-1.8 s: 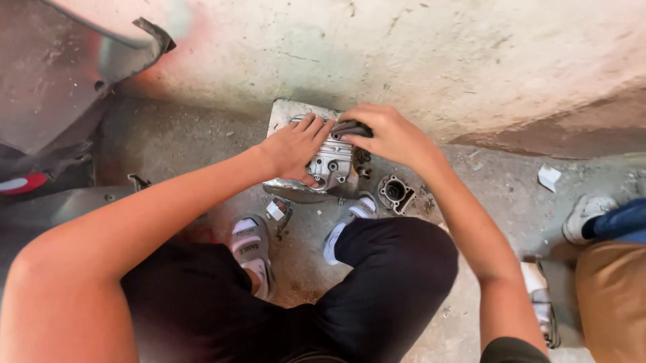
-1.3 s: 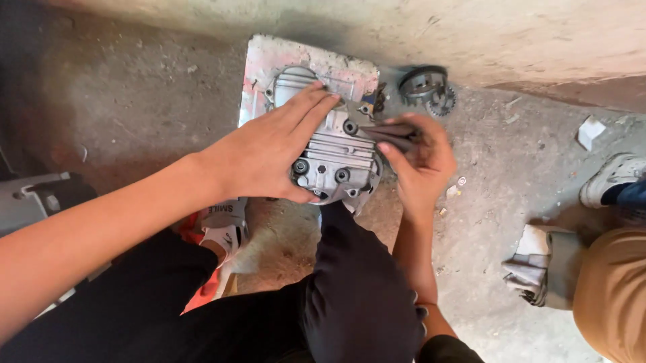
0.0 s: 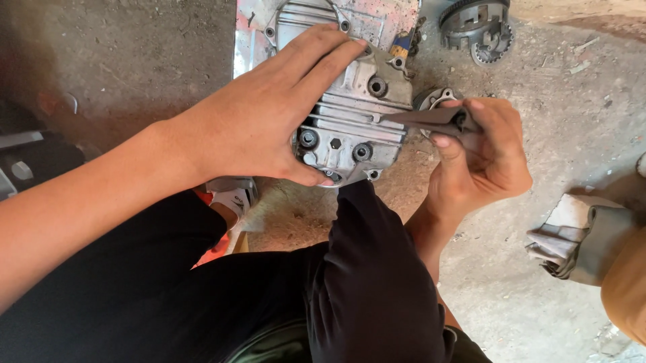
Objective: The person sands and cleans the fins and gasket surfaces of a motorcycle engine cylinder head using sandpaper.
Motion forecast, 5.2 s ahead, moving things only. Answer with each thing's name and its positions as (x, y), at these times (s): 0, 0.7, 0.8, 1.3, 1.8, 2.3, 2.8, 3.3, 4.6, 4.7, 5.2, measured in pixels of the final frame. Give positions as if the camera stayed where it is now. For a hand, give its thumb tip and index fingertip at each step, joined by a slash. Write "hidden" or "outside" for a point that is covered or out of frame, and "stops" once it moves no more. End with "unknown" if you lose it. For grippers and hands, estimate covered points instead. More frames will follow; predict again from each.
folded dark sandpaper: (434, 120) (385, 100) (397, 93) (360, 81) (367, 66) (387, 39) (374, 38) (374, 41) (370, 56) (370, 57) (373, 50)
left hand: (322, 183)/(359, 43) (323, 184)/(347, 36) (323, 185)/(349, 43) (324, 187)/(346, 42) (320, 187)/(345, 41) (320, 184)/(344, 40) (319, 188)/(346, 43) (322, 188)/(346, 46) stops
right hand: (431, 129)/(474, 102) (384, 113)/(420, 73) (403, 100)/(429, 72) (366, 89)/(376, 51) (389, 54)/(386, 32) (409, 32)/(416, 5) (399, 15)/(401, 14) (403, 14)/(401, 18) unknown

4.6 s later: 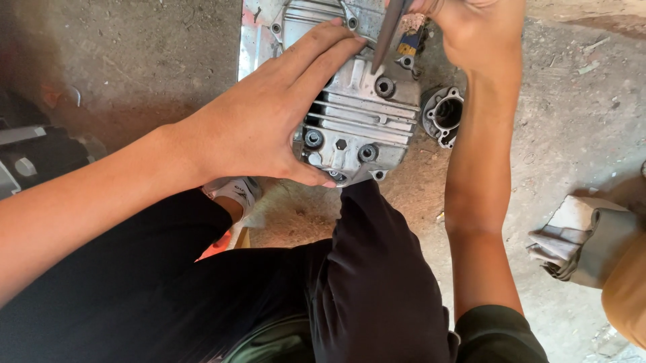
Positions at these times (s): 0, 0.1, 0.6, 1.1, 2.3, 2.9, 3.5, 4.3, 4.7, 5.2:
folded dark sandpaper: (382, 51) (382, 52) (385, 45) (391, 33) (414, 40) (427, 81) (408, 86) (440, 105) (444, 116) (441, 114)

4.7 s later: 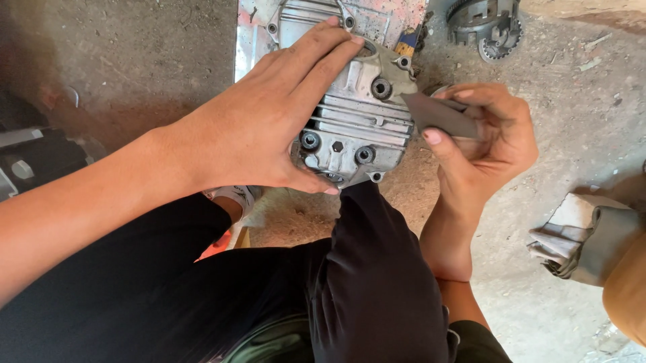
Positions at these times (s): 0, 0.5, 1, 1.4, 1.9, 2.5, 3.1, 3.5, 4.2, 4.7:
folded dark sandpaper: (440, 115) (437, 112) (466, 116) (439, 121) (426, 119) (430, 117) (460, 128) (408, 123) (413, 120) (455, 130)
right hand: (427, 124)/(472, 96) (428, 118)/(466, 95) (448, 123)/(490, 103) (425, 124)/(456, 104) (421, 125)/(448, 96) (424, 121)/(453, 99) (455, 126)/(484, 108) (400, 126)/(427, 107) (406, 120)/(431, 100) (442, 132)/(473, 112)

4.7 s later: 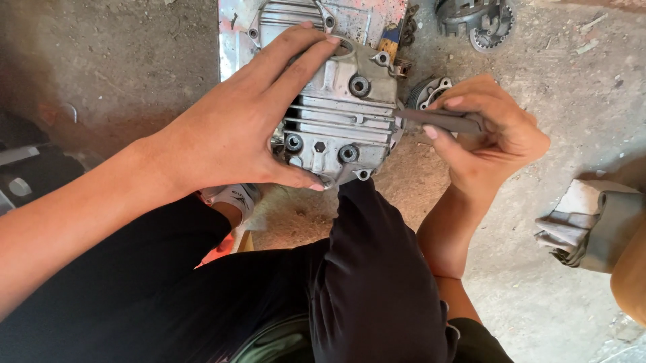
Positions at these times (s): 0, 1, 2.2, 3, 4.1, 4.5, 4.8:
folded dark sandpaper: (439, 120) (429, 131) (393, 132) (417, 133) (405, 149) (410, 156) (416, 160)
right hand: (427, 123)/(455, 100) (421, 134)/(444, 110) (387, 139)/(405, 108) (411, 137)/(433, 109) (401, 150)/(417, 126) (406, 157)/(425, 135) (408, 165)/(423, 140)

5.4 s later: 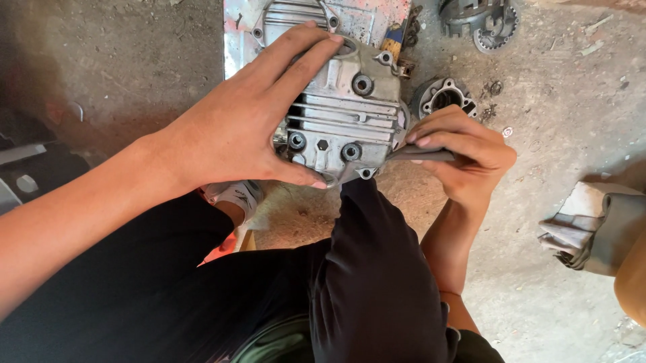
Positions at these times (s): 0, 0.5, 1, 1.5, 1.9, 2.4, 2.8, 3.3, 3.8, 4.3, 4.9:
folded dark sandpaper: (422, 154) (420, 148) (429, 154) (435, 166) (436, 170) (438, 172) (437, 175) (456, 120) (313, 175) (312, 171) (306, 178)
finned aluminium cylinder head: (336, 112) (336, 111) (336, 111) (336, 111) (337, 111) (337, 111) (338, 111) (333, 120) (308, 127) (299, 127) (301, 125)
left hand: (317, 189)/(335, 37) (315, 187)/(336, 37) (317, 189)/(336, 36) (317, 188)/(336, 37) (318, 189)/(336, 37) (319, 188)/(335, 38) (319, 187)/(336, 37) (303, 194)/(327, 41) (288, 195)/(303, 42) (284, 193)/(295, 45) (288, 191)/(298, 45)
right hand: (413, 159)/(423, 137) (387, 167)/(422, 131) (390, 157)/(428, 128) (393, 157)/(438, 144) (392, 156)/(441, 142) (393, 156)/(435, 140) (394, 161)/(442, 135) (428, 135)/(448, 90) (331, 186)/(314, 155) (350, 163)/(312, 169) (353, 165)/(304, 177)

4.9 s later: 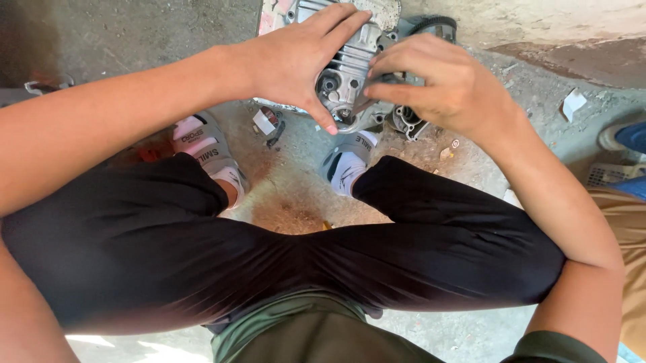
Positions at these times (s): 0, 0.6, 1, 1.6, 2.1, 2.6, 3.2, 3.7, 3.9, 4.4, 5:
folded dark sandpaper: (369, 93) (405, 42) (388, 52) (379, 65) (373, 78) (363, 74) (378, 86) (364, 75) (351, 73) (374, 71) (372, 59)
left hand: (327, 134)/(363, 10) (327, 133)/(363, 9) (334, 129)/(362, 13) (338, 123)/(363, 16) stops
right hand: (404, 85)/(375, 85) (411, 52)/(410, 19) (391, 65)/(387, 40) (383, 78)/(375, 57) (391, 90)/(379, 80) (382, 92)/(374, 80) (383, 100)/(368, 83) (381, 87)/(362, 74) (375, 85)/(352, 70) (375, 84)/(354, 65) (379, 70)/(369, 48)

